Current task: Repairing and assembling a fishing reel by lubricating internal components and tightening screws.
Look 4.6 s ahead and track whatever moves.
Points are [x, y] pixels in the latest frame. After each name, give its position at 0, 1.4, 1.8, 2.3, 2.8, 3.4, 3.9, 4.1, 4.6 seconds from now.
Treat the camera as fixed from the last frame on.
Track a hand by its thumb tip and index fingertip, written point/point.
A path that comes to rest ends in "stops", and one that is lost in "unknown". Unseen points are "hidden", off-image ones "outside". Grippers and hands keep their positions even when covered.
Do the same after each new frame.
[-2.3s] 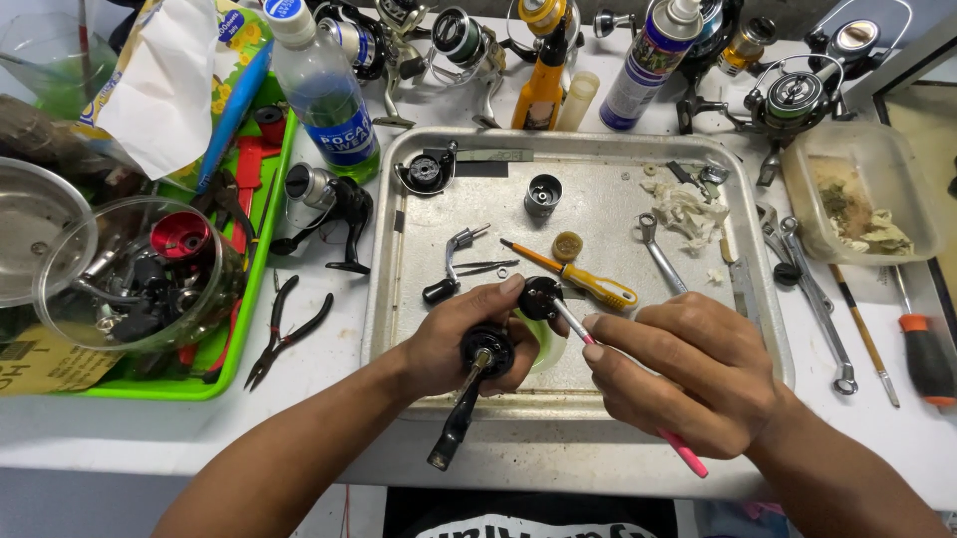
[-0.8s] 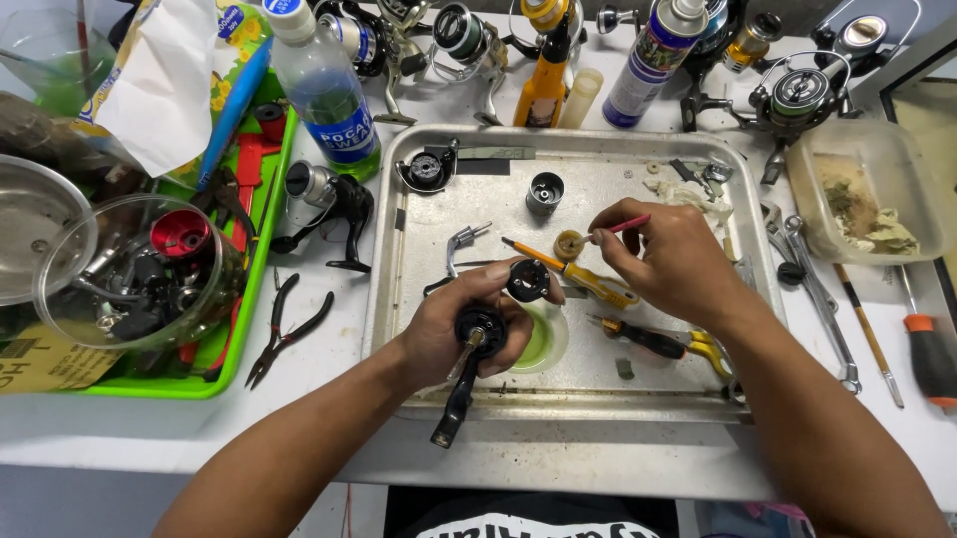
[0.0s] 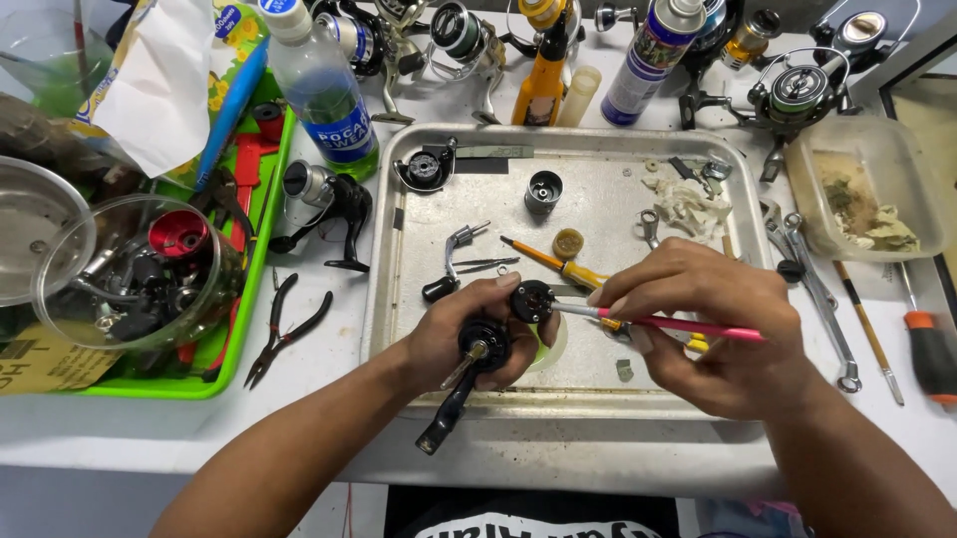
pink-handled brush: [658, 321] [691, 354] [679, 365] [673, 361] [676, 352] [664, 366] [664, 367] [669, 375] [654, 358]
black reel body with shaft: [478, 351] [477, 364] [486, 383] [491, 384] [495, 382] [499, 376] [503, 373] [501, 368] [499, 357]
round black clutch housing: [532, 300] [536, 319] [541, 334] [545, 345] [548, 345] [553, 331] [552, 322] [551, 313] [546, 301]
left hand: [514, 276]/[550, 348] [512, 318]/[552, 334] [527, 348]/[556, 328] [531, 361]/[562, 337] [533, 363]/[563, 335] [544, 348]/[558, 328] [537, 328]/[556, 324] [535, 317]/[548, 326] [529, 287]/[527, 318]
right hand: [627, 327]/[618, 316] [645, 347]/[639, 329] [629, 361]/[624, 347] [629, 360]/[618, 350] [637, 353]/[621, 341] [613, 354]/[618, 343] [611, 351]/[620, 339] [620, 351]/[627, 339] [609, 344]/[610, 326]

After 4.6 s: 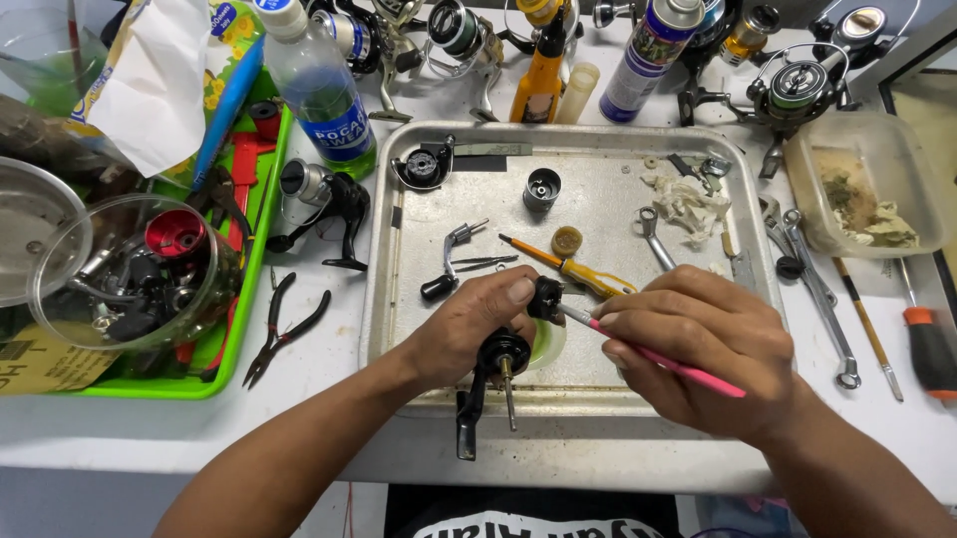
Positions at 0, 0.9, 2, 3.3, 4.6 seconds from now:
pink-handled brush: [655, 356] [641, 348] [599, 350] [664, 395] [779, 249]
black reel body with shaft: [499, 356] [499, 341] [493, 337] [478, 345] [486, 335]
round black clutch housing: [546, 299] [542, 290] [537, 286] [532, 301] [527, 287]
left hand: [529, 284]/[528, 316] [525, 263]/[549, 320] [518, 261]/[544, 322] [512, 280]/[543, 335] [511, 289]/[536, 288]
right hand: [610, 341]/[611, 323] [604, 331]/[603, 317] [586, 333]/[582, 324] [623, 374]/[614, 352] [744, 238]/[722, 232]

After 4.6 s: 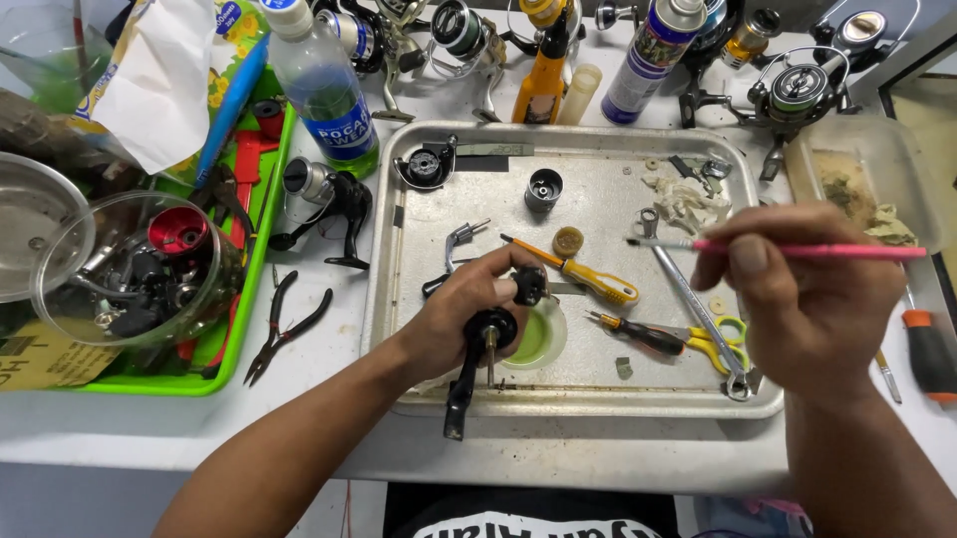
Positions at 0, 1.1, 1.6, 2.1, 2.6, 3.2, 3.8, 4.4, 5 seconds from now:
pink-handled brush: [778, 250] [628, 238] [620, 253] hidden hidden [618, 254] [618, 254] [618, 254] hidden
black reel body with shaft: [486, 333] [462, 296] [471, 306] [496, 339] [506, 327] [521, 271] [514, 276] stops
round black clutch housing: [528, 285] [493, 239] [503, 251] [539, 283] [577, 284] [662, 255] [658, 237] [636, 266] [624, 243]
left hand: [512, 287]/[536, 287] [467, 239]/[510, 241] [483, 251]/[523, 254] [514, 287]/[559, 283] [515, 276]/[553, 278] [494, 254]/[527, 239] [535, 307]/[518, 253] [547, 314]/[518, 248] [545, 303]/[524, 251]
right hand: [744, 238]/[722, 232] [629, 249]/[629, 236] [621, 268]/[622, 257] [562, 319]/[558, 246] [577, 312]/[583, 260] [676, 295]/[652, 235] [681, 258]/[651, 223] [640, 294]/[644, 246] [647, 259]/[621, 226]

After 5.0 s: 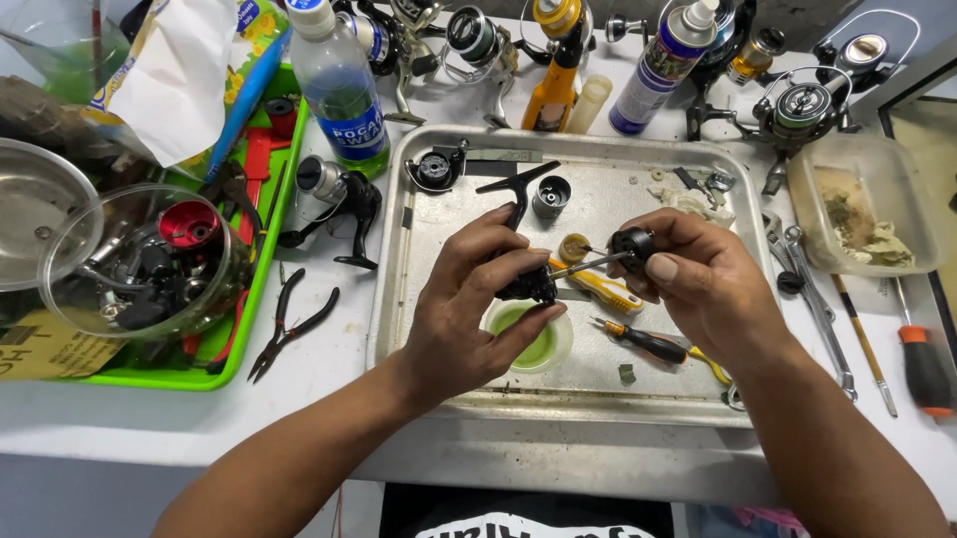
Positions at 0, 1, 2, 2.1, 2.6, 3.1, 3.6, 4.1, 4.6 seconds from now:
black reel body with shaft: [523, 279] [533, 286] [541, 297] [541, 297] [542, 300] [546, 302] [534, 287] [527, 281] [523, 282]
round black clutch housing: [632, 250] [566, 286] [571, 305] [571, 305] [568, 310] [564, 312] [549, 287] [526, 266] [518, 262]
left hand: [556, 304]/[539, 253] [567, 318]/[551, 259] [576, 335]/[569, 274] [574, 334]/[569, 276] [573, 338]/[570, 283] [579, 338]/[578, 280] [559, 315]/[568, 262] [522, 287]/[540, 258] [499, 247]/[536, 242]
right hand: [656, 265]/[630, 233] [579, 308]/[570, 273] [582, 329]/[578, 293] [581, 325]/[574, 292] [578, 331]/[577, 295] [570, 329]/[580, 300] [606, 312]/[619, 273] [595, 287]/[597, 238] [582, 296]/[587, 259]

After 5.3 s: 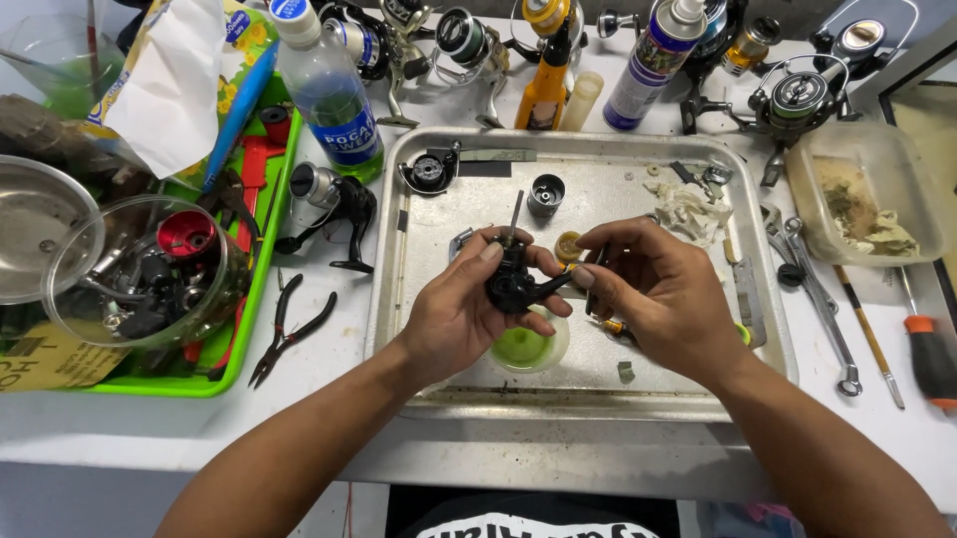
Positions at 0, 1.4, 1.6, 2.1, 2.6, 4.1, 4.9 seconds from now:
black reel body with shaft: [514, 285] [502, 302] [503, 306] [506, 304] [499, 296] [501, 299] [494, 294]
round black clutch housing: [507, 259] [493, 303] [496, 307] [503, 307] [502, 294] [506, 297] [497, 292]
yellow screwdriver: hidden [575, 276] [579, 275] [659, 201] [654, 263] [647, 271] [638, 263]
left hand: [494, 249]/[528, 248] [507, 339]/[527, 293] [511, 343]/[529, 299] [510, 338]/[529, 292] [508, 323]/[525, 287] [507, 329]/[520, 285] [502, 319]/[515, 276]
right hand: [577, 282]/[581, 251] [610, 299]/[623, 284] [609, 312]/[613, 283] [707, 225]/[720, 178] [717, 269]/[700, 242] [711, 301]/[721, 226] [707, 289]/[727, 209]

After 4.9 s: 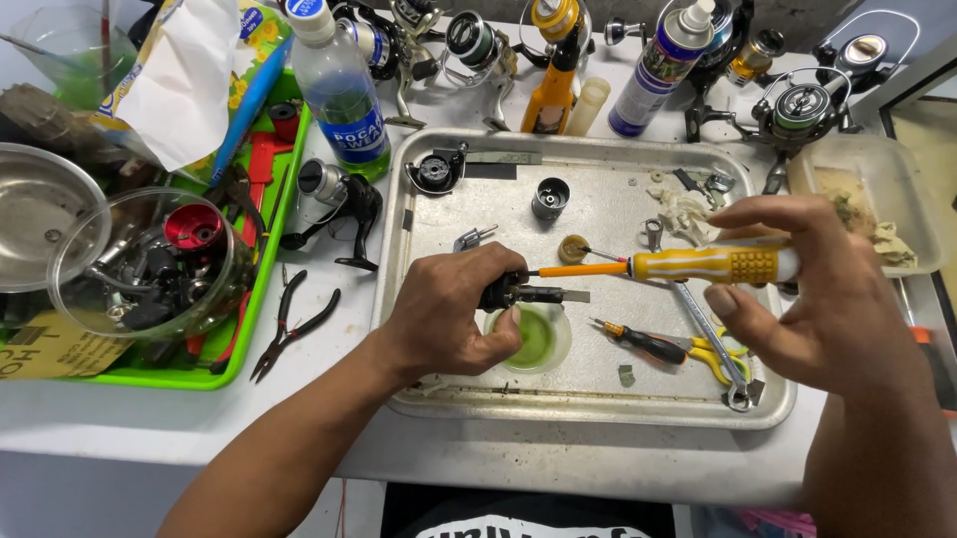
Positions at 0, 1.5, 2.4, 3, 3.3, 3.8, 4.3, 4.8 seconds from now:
right hand: [712, 293]/[735, 215] [742, 259]/[762, 229] [734, 261]/[740, 220] [748, 261]/[739, 292] [739, 270]/[737, 234] [720, 264]/[713, 237] [752, 273]/[756, 231] [741, 282]/[744, 239]

